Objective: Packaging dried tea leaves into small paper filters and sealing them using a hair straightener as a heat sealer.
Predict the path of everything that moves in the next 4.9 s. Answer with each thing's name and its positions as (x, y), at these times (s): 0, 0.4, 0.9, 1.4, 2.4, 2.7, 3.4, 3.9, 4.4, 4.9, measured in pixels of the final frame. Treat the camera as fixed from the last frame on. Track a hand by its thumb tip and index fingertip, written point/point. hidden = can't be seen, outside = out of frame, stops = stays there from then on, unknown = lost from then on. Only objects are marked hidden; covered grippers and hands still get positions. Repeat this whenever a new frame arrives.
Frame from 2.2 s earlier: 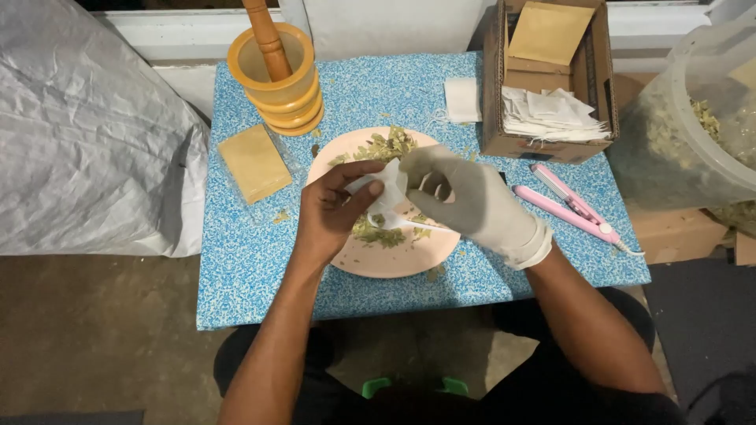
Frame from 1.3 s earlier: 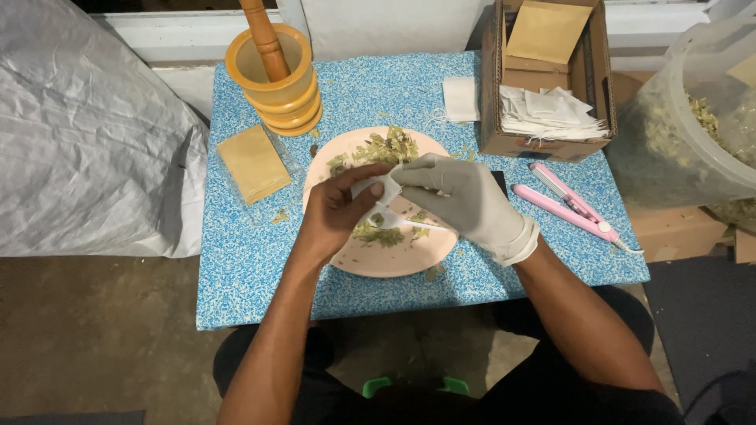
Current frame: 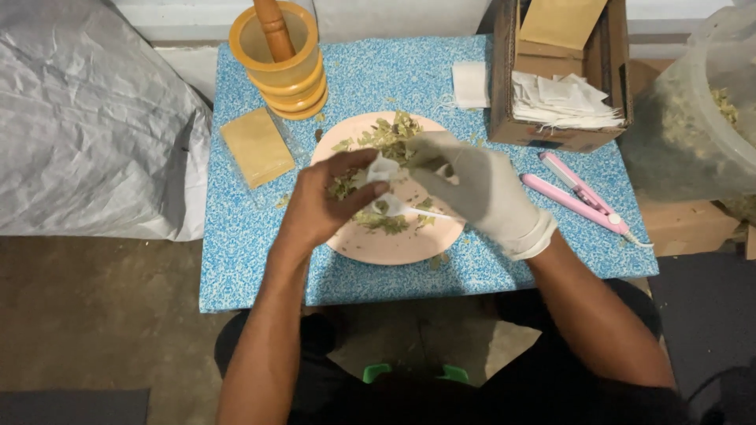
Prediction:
white paper tea filter bag: (378, 174) (350, 162) (346, 163) (342, 167) (359, 184) (360, 184) (358, 177) (346, 168) (349, 175) (360, 178)
white plastic spoon: (410, 210) (404, 209) (422, 215) (403, 207) (433, 156) (420, 164) (389, 163) (439, 164) (401, 178) (429, 150)
left hand: (389, 190)/(379, 153) (363, 179)/(350, 140) (359, 179)/(348, 140) (360, 180)/(347, 144) (375, 201)/(369, 161) (378, 201)/(373, 158) (375, 188)/(368, 148) (359, 182)/(348, 142) (364, 188)/(357, 147) (376, 192)/(368, 149)
right hand: (419, 173)/(407, 161) (417, 212)/(436, 211) (440, 209)/(442, 208) (410, 204)/(421, 195) (455, 156)/(449, 151) (443, 156)/(444, 157) (410, 139)/(432, 152) (463, 140)/(469, 154) (413, 171)/(410, 169) (451, 152)/(445, 145)

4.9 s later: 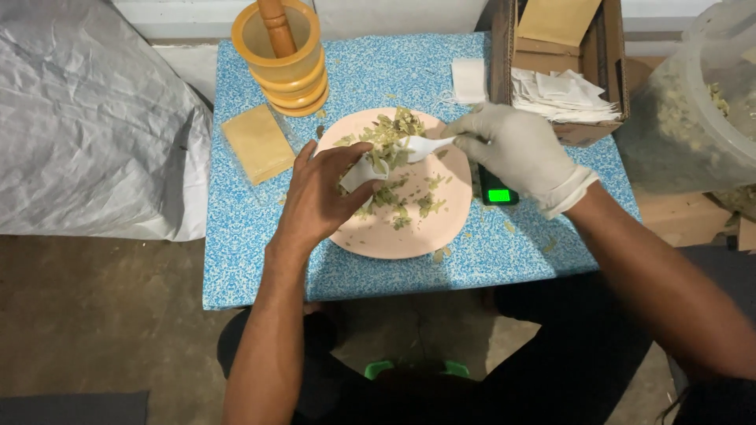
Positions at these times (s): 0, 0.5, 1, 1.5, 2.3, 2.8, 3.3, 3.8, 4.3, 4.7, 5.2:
white paper tea filter bag: (364, 172) (370, 175) (378, 191) (378, 191) (381, 195) (389, 191) (393, 179) (386, 190) stops
white plastic spoon: (431, 144) (413, 151) (426, 132) (438, 166) hidden hidden hidden (410, 155) stops
left hand: (381, 185)/(372, 143) (387, 183)/(380, 151) (351, 176)/(359, 142) (344, 166)/(345, 158) (331, 141)/(328, 152) (345, 150)/(344, 149) (407, 197)/(399, 152) (414, 211)/(395, 178) (415, 194)/(386, 179) (414, 187)/(385, 181) (414, 196)/(386, 184)
right hand: (454, 146)/(447, 139) (442, 131)/(455, 139) (454, 122)/(456, 134) (457, 164)/(456, 166) (386, 182)/(379, 162) (399, 171)/(387, 168) (422, 167)/(407, 155) (406, 180)/(399, 174) (417, 179)/(400, 173) (421, 184)/(403, 178) (410, 193)/(396, 182)

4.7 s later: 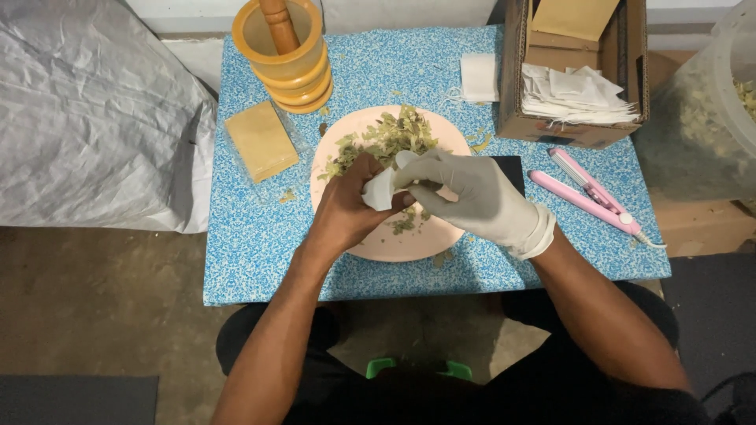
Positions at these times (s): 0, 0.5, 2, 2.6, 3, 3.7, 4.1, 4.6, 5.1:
white paper tea filter bag: (379, 190) (381, 194) (392, 188) (382, 178) (315, 155) (306, 156) (314, 159) (322, 161) (329, 164)
white plastic spoon: (409, 159) (409, 159) (409, 159) (409, 159) (429, 173) (348, 231) (377, 218) (425, 201) (443, 200)
left hand: (413, 192)/(383, 185) (412, 201)/(385, 188) (412, 197)/(406, 162) (397, 188)/(383, 162) (331, 167)/(317, 130) (330, 163)/(312, 128) (335, 167)/(320, 133) (341, 171)/(329, 135) (342, 175)/(331, 138)
right hand: (420, 189)/(401, 183) (408, 198)/(393, 186) (415, 190)/(403, 175) (412, 179)/(401, 161) (440, 187)/(454, 179) (360, 237)/(358, 229) (387, 219)/(388, 210) (444, 210)/(448, 205) (461, 201)/(460, 201)

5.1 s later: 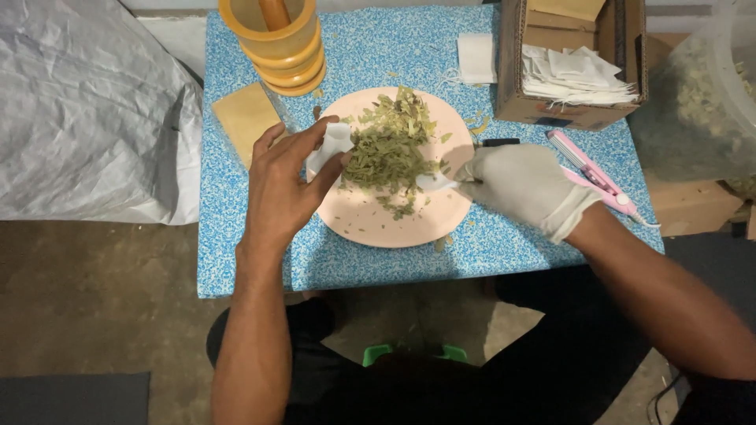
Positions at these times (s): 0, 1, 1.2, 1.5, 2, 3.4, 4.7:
white paper tea filter bag: (331, 145) (357, 170) (363, 170) (369, 173) (367, 171) (321, 146) (364, 168)
white plastic spoon: (444, 183) (437, 141) (438, 136) (426, 138) (411, 137) (404, 187) (428, 138)
left hand: (343, 157)/(331, 118) (374, 181)/(361, 152) (378, 181)/(365, 152) (385, 185)/(371, 155) (386, 180)/(371, 151) (338, 159)/(322, 126) (381, 177)/(367, 148)
right hand: (463, 183)/(461, 184) (462, 139)/(455, 135) (466, 135)/(460, 130) (453, 133)/(448, 133) (445, 121)/(439, 120) (420, 195)/(421, 187) (460, 140)/(462, 140)

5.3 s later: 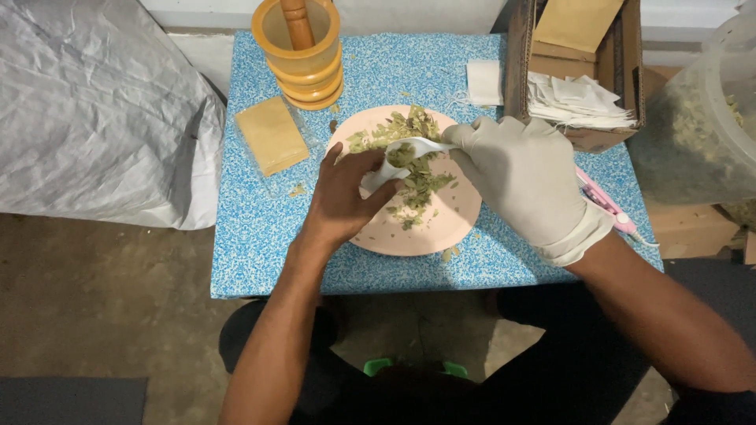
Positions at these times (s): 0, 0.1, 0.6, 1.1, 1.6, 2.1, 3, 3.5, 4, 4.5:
white paper tea filter bag: (384, 175) (384, 174) (393, 173) (402, 176) (407, 167) (399, 162) (379, 145) (419, 144) stops
white plastic spoon: (430, 145) (431, 142) (443, 116) (461, 111) (438, 131) (507, 86) (425, 194) (434, 197) stops
left hand: (400, 182)/(388, 155) (402, 183)/(388, 154) (409, 180)/(395, 150) (419, 185)/(406, 157) (422, 178)/(411, 150) (423, 173)/(403, 148) (394, 158)/(375, 128) (429, 164)/(416, 127) (402, 153)/(402, 143) (412, 152)/(407, 148)
right hand: (456, 145)/(463, 152) (459, 143)/(461, 146) (455, 134)/(454, 117) (453, 128)/(447, 120) (427, 144)/(425, 136) (479, 103)/(484, 95) (420, 195)/(430, 188) (443, 146)/(436, 134) (444, 140)/(437, 139) (429, 154)/(430, 144)

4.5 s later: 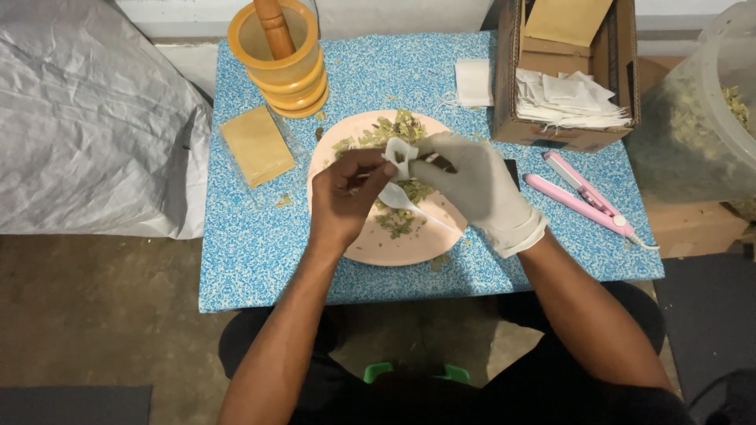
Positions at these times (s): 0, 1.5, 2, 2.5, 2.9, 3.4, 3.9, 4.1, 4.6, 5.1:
white paper tea filter bag: (399, 158) (400, 152) (405, 155) (441, 192) (389, 150) (386, 148) (419, 185) (439, 204) (513, 171) (521, 138)
pink hair straightener: (584, 198) (584, 198) (581, 191) (594, 207) (603, 220) stops
left hand: (392, 164)/(388, 159) (377, 160)/(380, 155) (381, 164)/(383, 158) (421, 191)/(421, 184) (364, 161)/(364, 154) (362, 157)/(363, 151) (399, 186)/(397, 181) (423, 199)/(421, 196) (380, 172)/(380, 130) (397, 172)/(408, 160)
right hand: (411, 165)/(413, 154) (515, 143)/(517, 128) (559, 203)/(574, 171) (526, 200)/(526, 162) (539, 190)/(528, 185) (545, 208)/(520, 201) (480, 175)/(480, 136) (458, 202)/(450, 170) (525, 162)/(520, 159) (546, 129)/(538, 139)

